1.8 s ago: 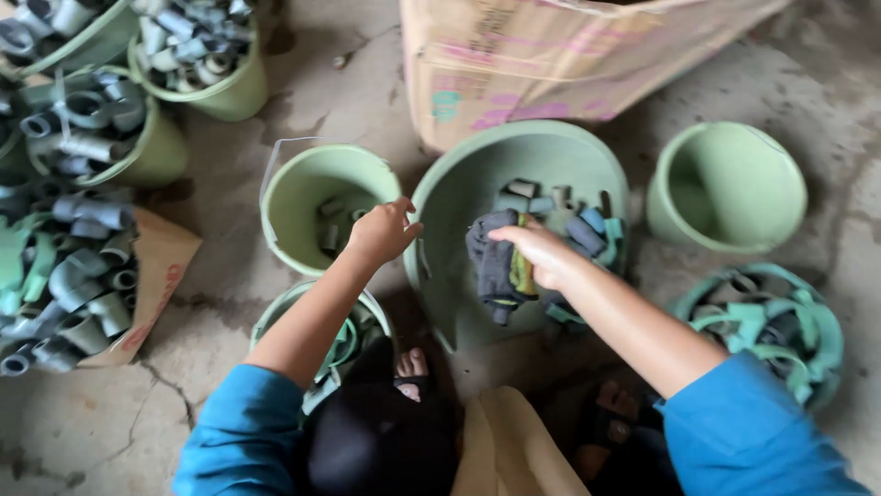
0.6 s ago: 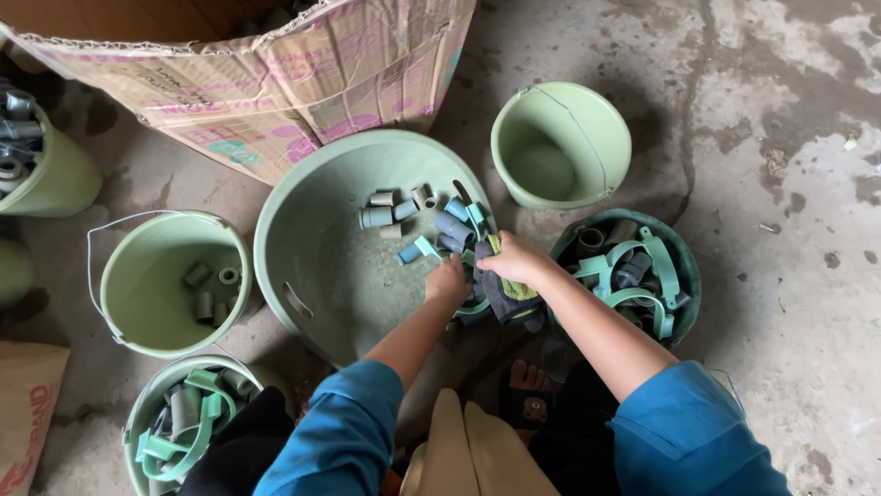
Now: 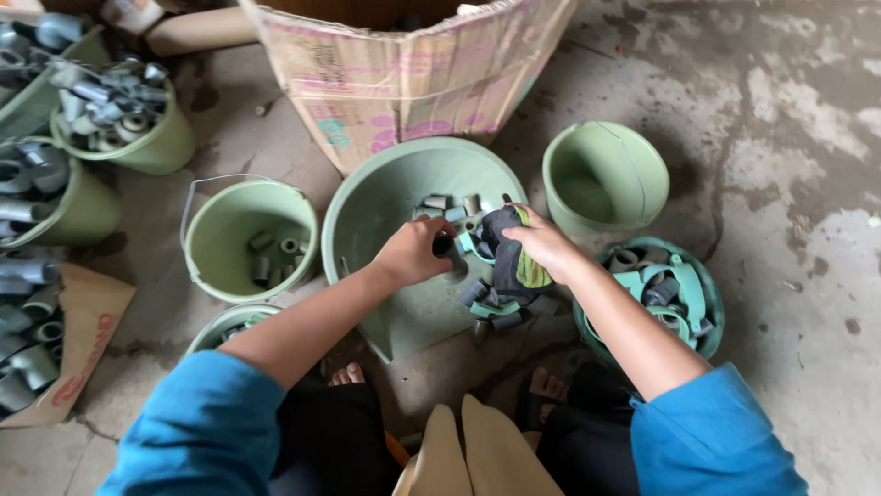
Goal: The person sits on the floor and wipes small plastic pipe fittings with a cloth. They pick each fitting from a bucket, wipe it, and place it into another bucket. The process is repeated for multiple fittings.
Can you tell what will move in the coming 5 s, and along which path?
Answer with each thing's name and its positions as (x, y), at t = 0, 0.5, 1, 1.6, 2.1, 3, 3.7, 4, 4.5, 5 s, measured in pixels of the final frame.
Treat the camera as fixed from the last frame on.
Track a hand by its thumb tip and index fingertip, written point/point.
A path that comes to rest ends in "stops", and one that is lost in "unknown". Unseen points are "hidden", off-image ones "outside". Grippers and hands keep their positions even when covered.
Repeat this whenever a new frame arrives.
dark grey and lime green cloth: (516, 255) (484, 264) (446, 279) (501, 378) (440, 286) (474, 294) (523, 244) (526, 231) (525, 232) (485, 271)
grey plastic pipe coupling: (447, 254) (446, 259) (423, 265) (450, 338) (455, 304) (462, 248) (457, 253) (437, 264) (480, 256) (452, 273)
left hand: (447, 265)/(449, 238) (444, 287)/(435, 217) (436, 268)/(430, 261) (432, 382)/(447, 336) (435, 273)/(450, 293) (445, 283)/(431, 247) (447, 271)/(443, 232) (440, 283)/(423, 215) (481, 288)/(459, 231) (446, 247)/(460, 290)
right hand: (498, 233)/(494, 211) (498, 227)/(474, 227) (451, 316)/(439, 236) (460, 372)/(442, 331) (457, 277)/(416, 259) (516, 212)/(460, 244) (499, 244)/(511, 215) (518, 226)/(516, 192) (510, 213)/(519, 213) (462, 270)/(463, 258)

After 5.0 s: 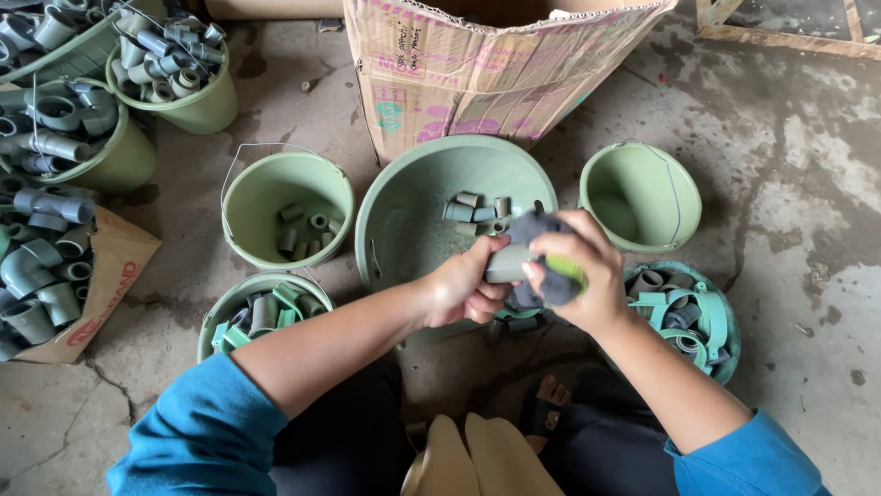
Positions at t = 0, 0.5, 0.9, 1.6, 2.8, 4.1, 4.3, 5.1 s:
dark grey and lime green cloth: (548, 265) (574, 255) (647, 229) (566, 300) (555, 296) (566, 285) (575, 309) (568, 267)
grey plastic pipe coupling: (511, 263) (521, 267) (512, 232) (499, 280) (491, 235) (511, 265) (520, 266) (515, 286)
left hand: (505, 237)/(512, 281) (515, 283)/(514, 239) (502, 258)/(496, 204) (492, 247)/(492, 307) (506, 219)/(502, 228) (515, 291)/(516, 236) (512, 266)/(511, 254) (524, 308)/(520, 262)
right hand: (524, 260)/(528, 249) (579, 209)/(569, 201) (645, 207)/(665, 203) (522, 290)/(550, 279) (520, 280)/(546, 273) (546, 274)/(555, 244) (549, 283)/(548, 266) (567, 218)/(557, 231)

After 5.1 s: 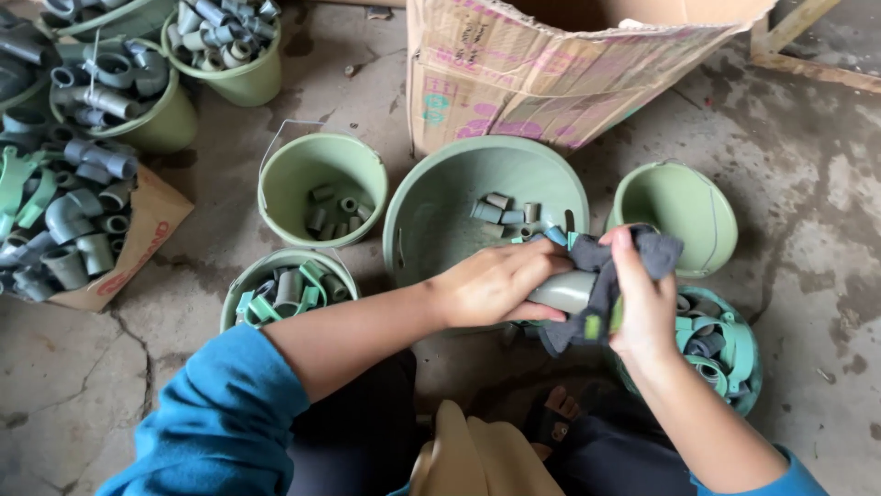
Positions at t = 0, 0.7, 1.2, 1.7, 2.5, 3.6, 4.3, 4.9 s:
dark grey and lime green cloth: (614, 280) (436, 195) (358, 217) (423, 213) (595, 319) (606, 262) (556, 274) (552, 290)
grey plastic pipe coupling: (564, 291) (407, 146) (334, 212) stops
mint green curved pipe clamp: hidden hidden hidden hidden (542, 318) (526, 194) (475, 229) (492, 228)
left hand: (568, 315)/(568, 268) (417, 160)/(410, 143) (344, 224)/(330, 209) (339, 211)/(329, 194) (521, 314)/(518, 314) (557, 239)/(543, 239) (515, 231)/(528, 265) (548, 252)/(523, 283)
right hand: (620, 230)/(606, 242) (443, 126)/(413, 146) (337, 192)/(352, 189) (405, 188)/(422, 185) (572, 298)/(588, 289) (604, 225)/(609, 218) (533, 275)/(542, 237) (538, 305)/(547, 261)

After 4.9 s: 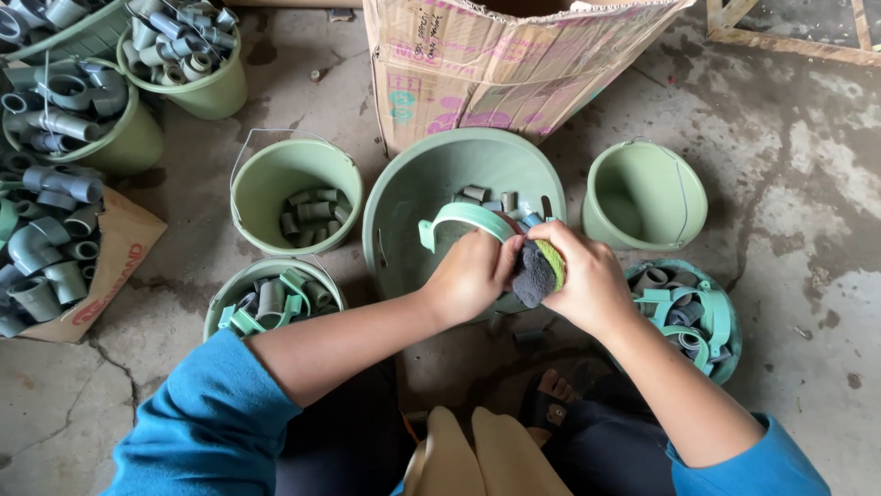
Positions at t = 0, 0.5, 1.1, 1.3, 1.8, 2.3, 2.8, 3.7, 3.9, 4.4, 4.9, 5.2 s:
dark grey and lime green cloth: (537, 270) (542, 305) (568, 241) (540, 275) (608, 220) (601, 222) (626, 213) (575, 219) (577, 218) (575, 241) (563, 265) (549, 292)
mint green curved pipe clamp: (472, 214) (479, 198) (526, 276) (528, 266) (535, 232) (521, 194) (538, 225) (498, 211) (535, 255) (545, 270) (533, 294) (526, 302)
left hand: (529, 231)/(507, 265) (473, 167)/(498, 205) (528, 234)/(532, 306) (524, 231)/(522, 295) (489, 209)/(511, 287) (482, 180)/(534, 214) (539, 225)/(526, 225) (485, 182)/(517, 217) (529, 220)/(547, 262) (522, 208)/(524, 206) (557, 236)/(562, 206) (560, 239)/(560, 198)
right hand: (525, 286)/(529, 242) (504, 314)/(515, 283) (551, 226)/(547, 224) (504, 277)/(519, 246) (624, 175)/(597, 186) (572, 204)/(589, 194) (612, 173)/(619, 184) (634, 202)/(607, 159) (571, 207)/(591, 163) (546, 227)/(578, 191) (523, 248)/(533, 233) (507, 271)/(502, 259)

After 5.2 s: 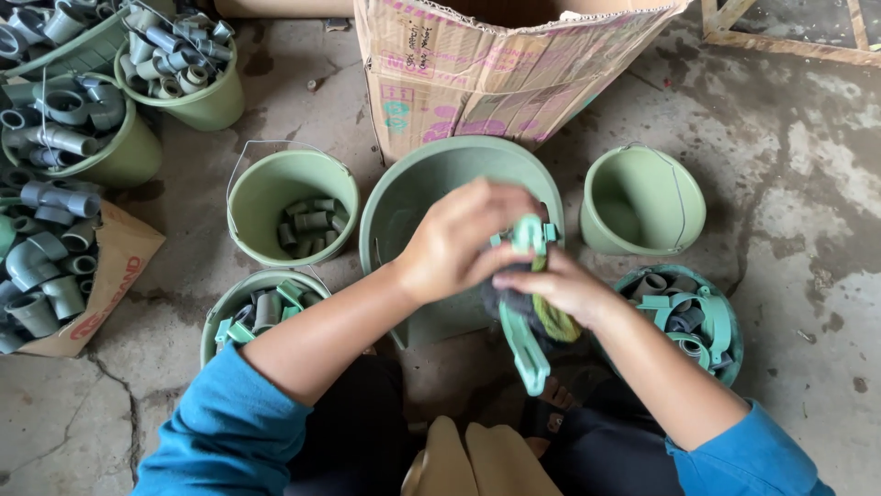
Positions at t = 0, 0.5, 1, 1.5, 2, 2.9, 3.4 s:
dark grey and lime green cloth: (540, 303) (538, 238) (559, 285) (581, 273) (523, 274) (359, 224) (348, 218)
mint green curved pipe clamp: (515, 314) (525, 259) (572, 253) (581, 290) (338, 142) (304, 216) (311, 196)
left hand: (545, 252)/(545, 211) (538, 261)/(527, 301) (543, 316)/(525, 299) (549, 336)/(514, 342) (308, 151)/(330, 190) (298, 201)/(316, 207) (327, 207)/(317, 213)
right hand: (497, 282)/(493, 270) (528, 242)/(528, 222) (524, 239)/(527, 251) (587, 204)/(558, 202) (501, 247)/(497, 238) (330, 214)/(349, 194) (313, 197)/(339, 189)

